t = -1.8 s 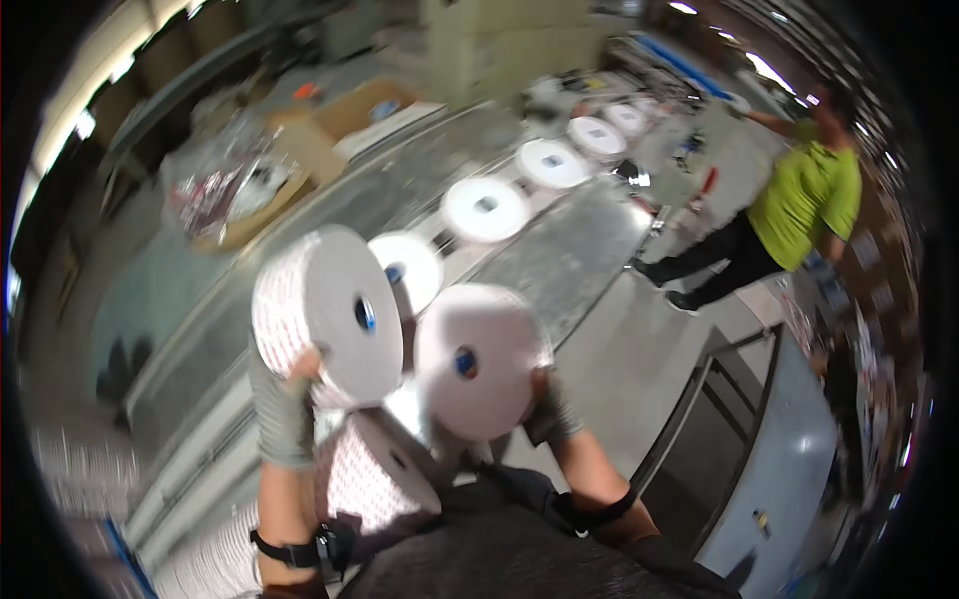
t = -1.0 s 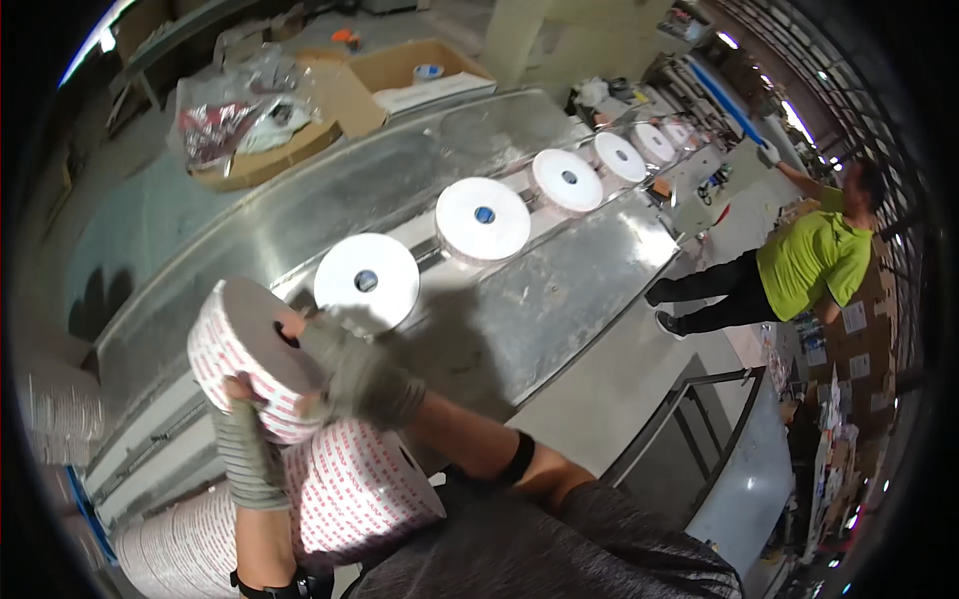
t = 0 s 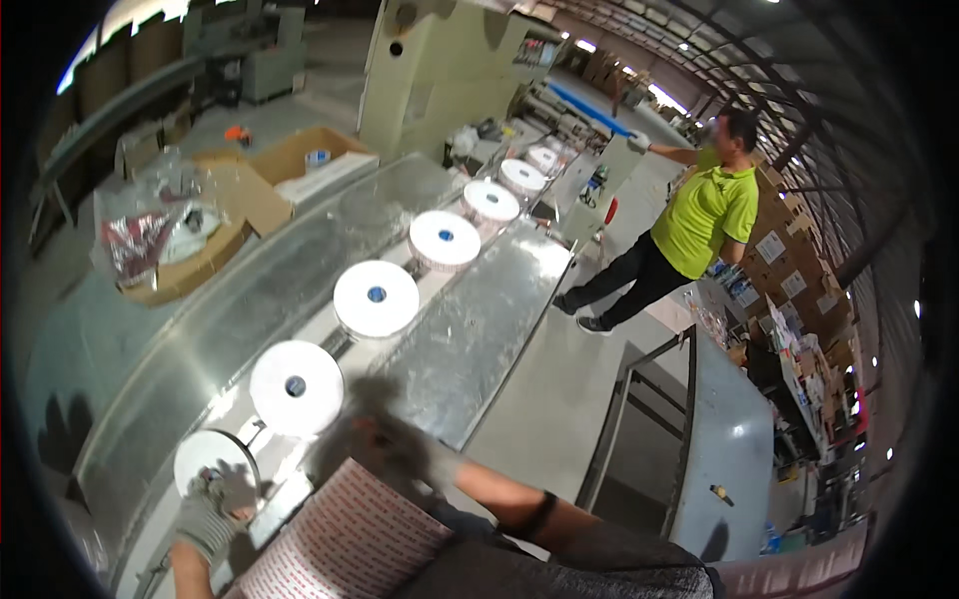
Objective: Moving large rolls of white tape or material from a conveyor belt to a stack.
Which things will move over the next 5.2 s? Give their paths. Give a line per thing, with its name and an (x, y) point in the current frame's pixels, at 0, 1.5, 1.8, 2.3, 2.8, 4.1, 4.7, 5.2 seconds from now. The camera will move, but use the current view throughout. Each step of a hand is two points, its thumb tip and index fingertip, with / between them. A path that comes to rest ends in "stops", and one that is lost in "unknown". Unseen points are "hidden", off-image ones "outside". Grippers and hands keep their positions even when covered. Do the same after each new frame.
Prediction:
long stack of red-printed tape rolls: (345, 547) (345, 547) (345, 547) (294, 582) outside outside outside outside
white tape roll with blue core: (214, 467) (478, 214) stops
white tape roll with blue core: hidden (265, 426) (269, 433) (422, 253) stops
white tape roll with blue core: hidden (180, 457) (188, 514) (332, 328) stops
white tape roll with blue core: hidden hidden hidden hidden (394, 354) (250, 426) stops
white tape roll with blue core: hidden hidden hidden hidden (306, 412) (177, 548) stops
left hand: (246, 523)/(221, 485) (225, 533)/(154, 455) (225, 572)/(193, 514) outside/(280, 533) (348, 593)/(273, 511) outside/(268, 553) outside/(258, 552) outside/(278, 569)
right hand: (366, 453)/(351, 434) (243, 446)/(224, 435) (269, 485)/(241, 465) (384, 582)/(370, 509) (372, 408)/(358, 383) outside/(364, 532) outside/(323, 550) (350, 563)/(329, 519)

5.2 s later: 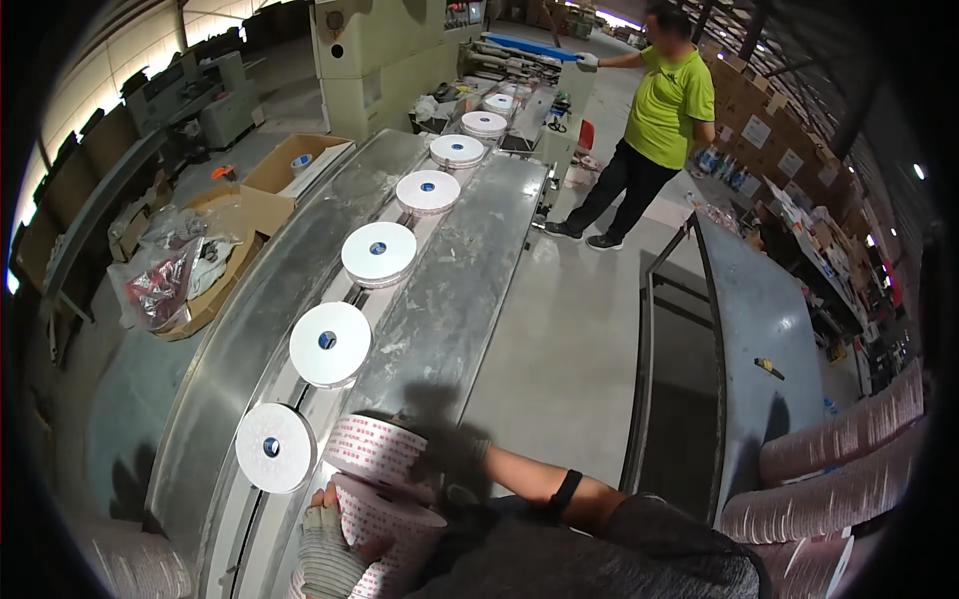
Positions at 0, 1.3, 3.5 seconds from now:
long stack of red-printed tape rolls: (375, 539) (357, 578) (357, 578)
white tape roll with blue core: (378, 440) (255, 433) (322, 281)
white tape roll with blue core: (369, 463) (219, 470) hidden
left hand: (385, 548)/(340, 492) (265, 508)/(222, 462) (320, 552)/(268, 502)
right hand: (407, 475)/(382, 438) (300, 438)/(299, 432) (376, 413)/(365, 397)

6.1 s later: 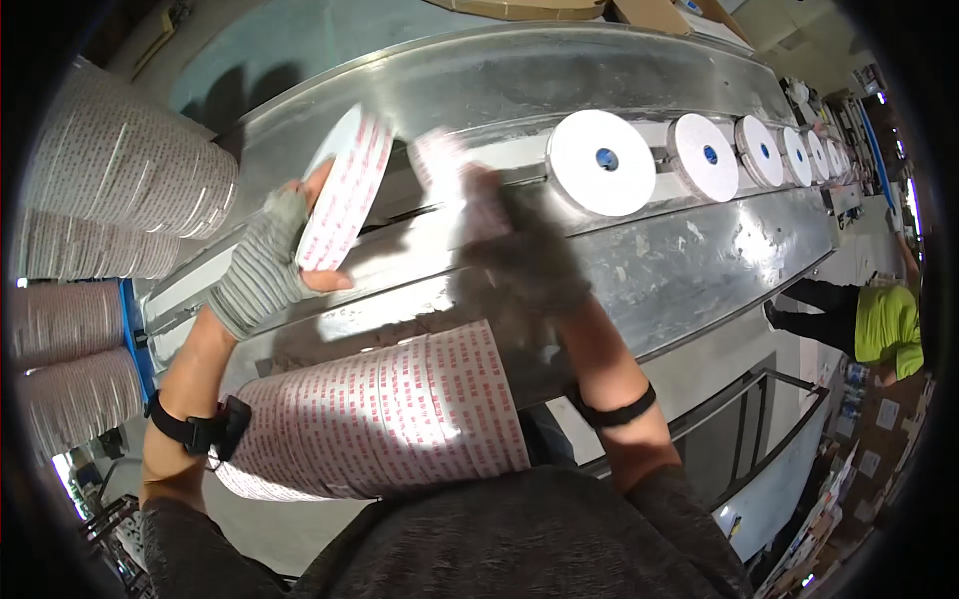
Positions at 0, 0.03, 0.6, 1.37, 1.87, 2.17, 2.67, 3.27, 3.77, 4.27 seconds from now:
long stack of red-printed tape rolls: (382, 419) (382, 419) (427, 403) (375, 418) (344, 425) (344, 425) (363, 391) (429, 386) (404, 396) (404, 396)
white tape roll with blue core: (454, 183) (437, 189) (655, 169) stops
white tape roll with blue core: (345, 192) (331, 201) (507, 199) stops
white tape roll with blue core: hidden hidden hidden (630, 299) (414, 235) (396, 217) (786, 151) stops
white tape roll with blue core: hidden hidden hidden (585, 268) (278, 237) (263, 261) (746, 147) stops
white tape roll with blue core: hidden hidden hidden hidden hidden hidden hidden (472, 292) (442, 137) (503, 169)
white tape roll with blue core: hidden hidden hidden hidden hidden hidden hidden (454, 321) (406, 137) (245, 212)
left hand: (366, 302)/(344, 166) (341, 303)/(324, 177) (368, 437)/(370, 327) (378, 455)/(362, 353) (327, 362)/(264, 192) (281, 330)/(284, 256) (262, 398)/(261, 351) (429, 423)/(412, 318) (453, 396)/(422, 189) (233, 313)/(208, 221)
right hand: (463, 240)/(475, 175) (435, 253)/(455, 172) (466, 459)/(493, 367) (598, 315)/(611, 287) (459, 244)/(433, 189) (386, 276)/(383, 216) (425, 437)/(460, 369) (501, 407)/(527, 326) (566, 232)/(567, 149) (450, 210)/(435, 157)

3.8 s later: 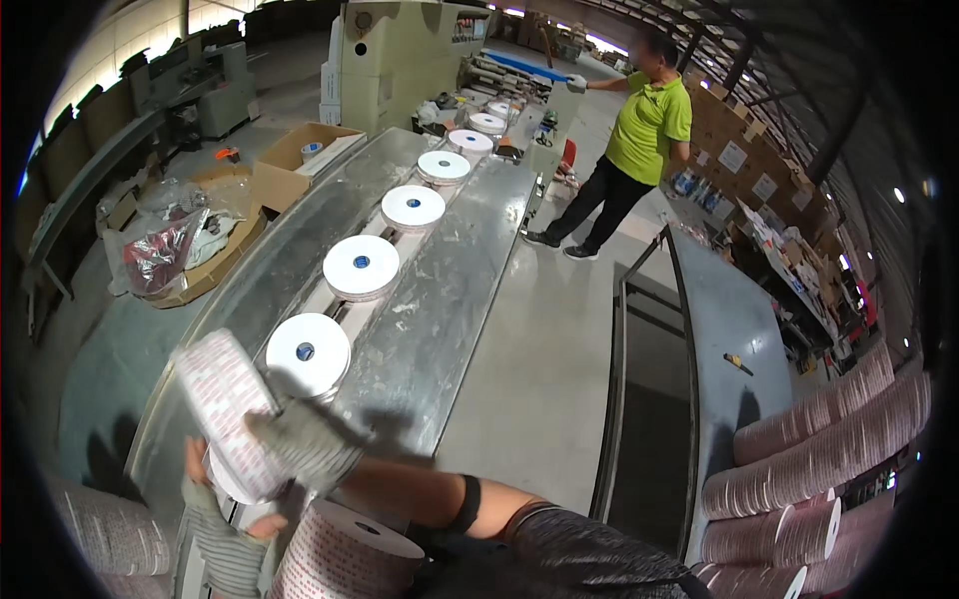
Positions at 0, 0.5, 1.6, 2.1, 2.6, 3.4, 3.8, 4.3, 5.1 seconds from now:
long stack of red-printed tape rolls: (345, 562) (345, 562) (331, 561) (339, 590) outside stops
white tape roll with blue core: (244, 404) (301, 390) (383, 259) stops
white tape roll with blue core: (214, 424) (151, 540) (277, 327) stops
white tape roll with blue core: hidden hidden hidden (290, 469) (171, 484) (137, 533) (201, 479) (206, 433) (206, 433)
white tape roll with blue core: hidden hidden hidden (270, 466) (184, 467) (160, 531) (212, 560) (223, 531) (220, 438)
white tape roll with blue core: hidden hidden hidden (341, 431) (255, 442) (322, 526) (322, 526) (347, 519) (194, 504)
white tape roll with blue core: hidden hidden hidden (321, 441) (242, 447) (323, 500) (323, 500) (346, 498) (154, 585)
left hand: (286, 522)/(201, 444) (206, 584)/(155, 542) outside/(275, 554) outside/(279, 565) (234, 531)/(156, 466) (172, 539)/(169, 521) (263, 589)/(217, 554) (221, 572)/(190, 538) outside/(153, 578)
right hand: (246, 415)/(240, 375) (228, 445)/(217, 426) (371, 562)/(335, 507) (324, 446)/(322, 407) (248, 469)/(241, 447) (213, 584)/(170, 493) (272, 522)/(256, 491) (399, 530)/(359, 512) (199, 492)/(193, 484)

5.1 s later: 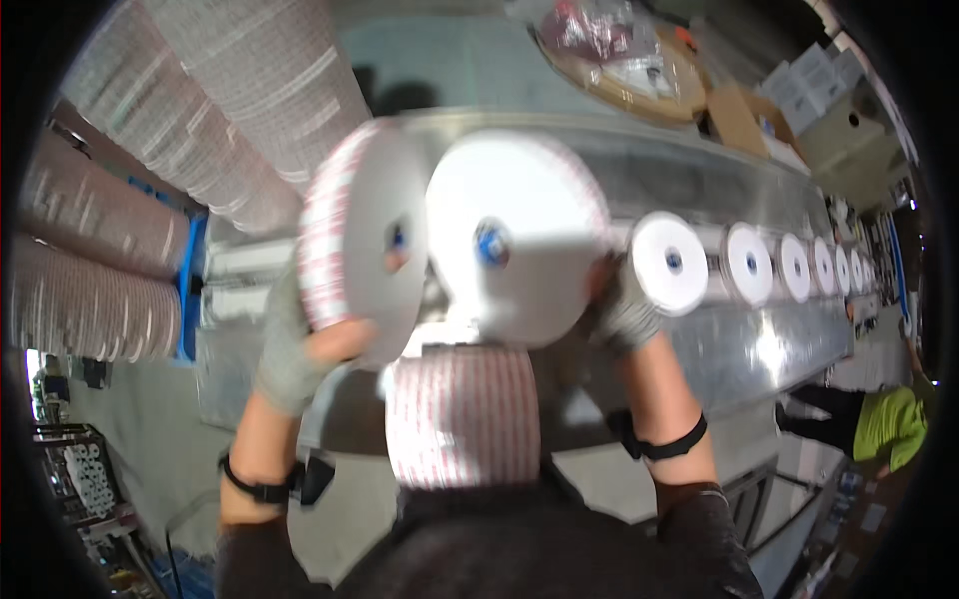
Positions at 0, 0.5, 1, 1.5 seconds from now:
long stack of red-printed tape rolls: (462, 416) (462, 416) (480, 413) (484, 407)
white tape roll with blue core: (517, 240) (451, 253) (663, 273) (663, 273)
white tape roll with blue core: (363, 240) (300, 286) (526, 272) (526, 272)
left hand: (373, 313)/(360, 228) (259, 303)/(276, 279) (430, 439)/(433, 362) (486, 433)/(492, 371)
right hand: (575, 256)/(551, 232) (431, 325)/(427, 260) (501, 446)/(533, 384) (472, 452)/(523, 384)

